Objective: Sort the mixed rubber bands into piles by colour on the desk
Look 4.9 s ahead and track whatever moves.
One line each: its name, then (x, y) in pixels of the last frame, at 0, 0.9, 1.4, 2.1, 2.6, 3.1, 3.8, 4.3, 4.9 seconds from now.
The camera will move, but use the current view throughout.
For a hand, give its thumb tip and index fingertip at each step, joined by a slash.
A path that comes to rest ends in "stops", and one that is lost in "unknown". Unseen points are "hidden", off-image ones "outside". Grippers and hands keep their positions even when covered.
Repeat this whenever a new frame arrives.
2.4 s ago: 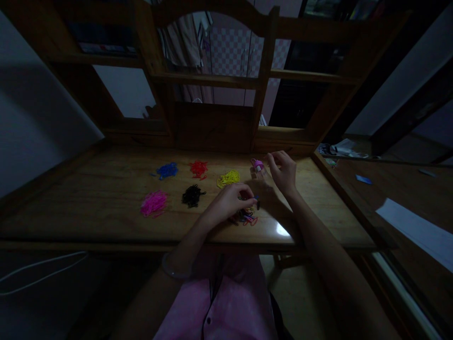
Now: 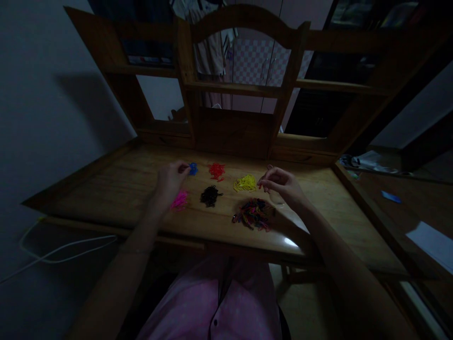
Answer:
red rubber band: (260, 183) (224, 163) hidden hidden hidden hidden hidden hidden hidden
red rubber band: hidden hidden hidden (249, 200) (210, 171) hidden hidden hidden hidden
right hand: (263, 183)/(266, 182) (225, 161)/(225, 160) (281, 199)/(275, 200) (255, 205)/(250, 202) (214, 175)/(208, 177) (212, 159)/(206, 163) (283, 163)/(277, 167) stops

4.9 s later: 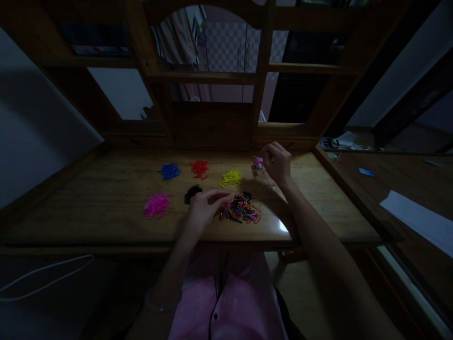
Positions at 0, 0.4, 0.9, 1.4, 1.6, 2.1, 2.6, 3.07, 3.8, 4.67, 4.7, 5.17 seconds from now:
red rubber band: hidden hidden hidden hidden hidden hidden hidden hidden hidden (260, 218) (261, 219) (256, 209)
left hand: (229, 197)/(230, 195) (222, 199)/(228, 197) (222, 203)/(229, 199) (224, 203)/(226, 207) (217, 202)/(221, 204) (220, 204)/(224, 208) (218, 202)/(224, 205) (250, 218)/(252, 221) (242, 220)/(248, 220) (255, 219)/(265, 224) (255, 220)/(265, 223) (251, 211)/(257, 214)

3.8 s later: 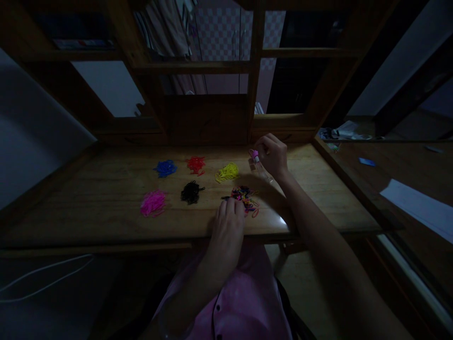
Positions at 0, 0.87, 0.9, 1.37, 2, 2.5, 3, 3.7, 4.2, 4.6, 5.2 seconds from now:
red rubber band: hidden (258, 212) (259, 212) (253, 203) (199, 162) hidden hidden hidden hidden hidden hidden
left hand: (240, 215)/(246, 214) (253, 213)/(264, 218) (253, 214)/(264, 217) (248, 206)/(254, 208) (195, 165)/(201, 165) (198, 164)/(205, 164) unknown
right hand: (261, 145)/(257, 150) (261, 145)/(257, 151) (261, 145)/(257, 151) (260, 146)/(256, 150) (259, 146)/(255, 151) (260, 146)/(255, 151) (259, 145)/(255, 151) (260, 145)/(255, 151) (259, 146)/(254, 152) (257, 148)/(251, 152) (236, 198)/(231, 200)

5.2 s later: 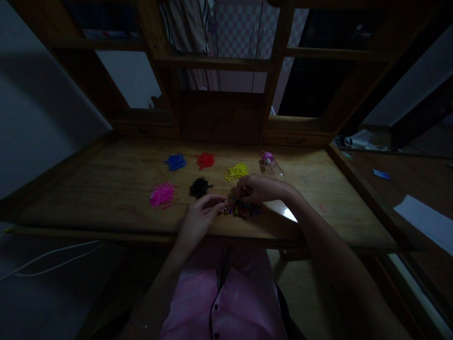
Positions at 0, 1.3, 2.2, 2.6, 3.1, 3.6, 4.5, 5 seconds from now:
black rubber band: hidden (227, 198) (221, 190) (222, 196) (223, 198) (196, 188) hidden hidden
left hand: (226, 203)/(225, 201) (221, 199)/(220, 195) (216, 191)/(214, 189) (215, 195)/(215, 191) (216, 197)/(217, 197) (196, 188)/(194, 188) (227, 199)/(223, 202) (235, 205)/(235, 205)
right hand: (245, 199)/(240, 200) (234, 196)/(232, 196) (230, 177)/(226, 182) (244, 158)/(242, 165) (245, 158)/(244, 165) (246, 158)/(244, 165) (254, 204)/(247, 200) (251, 203)/(248, 201)

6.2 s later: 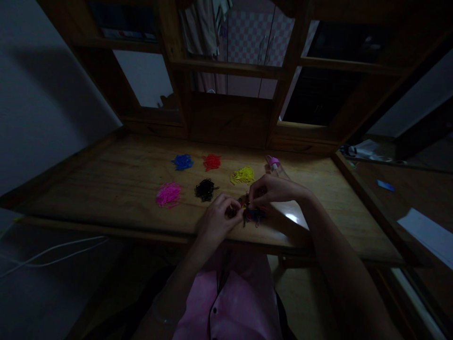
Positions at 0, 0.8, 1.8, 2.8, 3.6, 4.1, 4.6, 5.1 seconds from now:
yellow rubber band: (241, 209) (235, 200) (239, 206) (238, 180) hidden hidden hidden hidden
left hand: (240, 210)/(241, 211) (235, 203)/(231, 202) (238, 206)/(234, 204) (238, 184)/(239, 183) (259, 197)/(260, 198) (257, 190)/(260, 191) (262, 193)/(264, 193) (258, 192)/(262, 196)
right hand: (252, 208)/(252, 206) (245, 206)/(236, 196) (228, 169)/(231, 167) (285, 146)/(280, 156) (280, 150)/(278, 160) stops

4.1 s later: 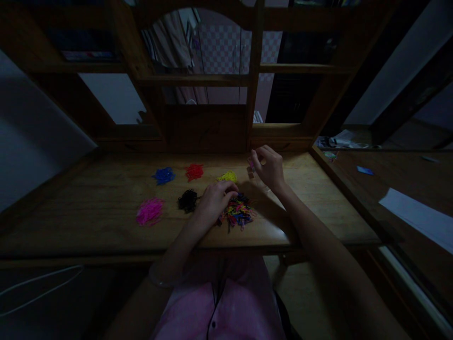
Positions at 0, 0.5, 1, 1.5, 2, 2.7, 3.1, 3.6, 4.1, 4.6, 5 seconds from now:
blue rubber band: hidden hidden hidden (198, 180) (162, 168) hidden hidden hidden hidden hidden hidden
left hand: (237, 194)/(241, 194) (244, 195)/(247, 196) (240, 195)/(245, 199) (201, 181)/(198, 179) (168, 171)/(165, 168) (217, 222)/(220, 221) (215, 221)/(218, 223) (217, 226)/(223, 231) (225, 228)/(236, 232) (221, 211)/(231, 210) (213, 195)/(214, 189)
right hand: (254, 152)/(255, 162) (254, 152)/(254, 162) (254, 151)/(255, 161) (254, 152)/(255, 162) (239, 169)/(242, 178) (242, 165)/(247, 176) (242, 165)/(247, 175) (241, 165)/(246, 176) (241, 164)/(246, 176) (241, 165)/(248, 176) (239, 166)/(243, 177)

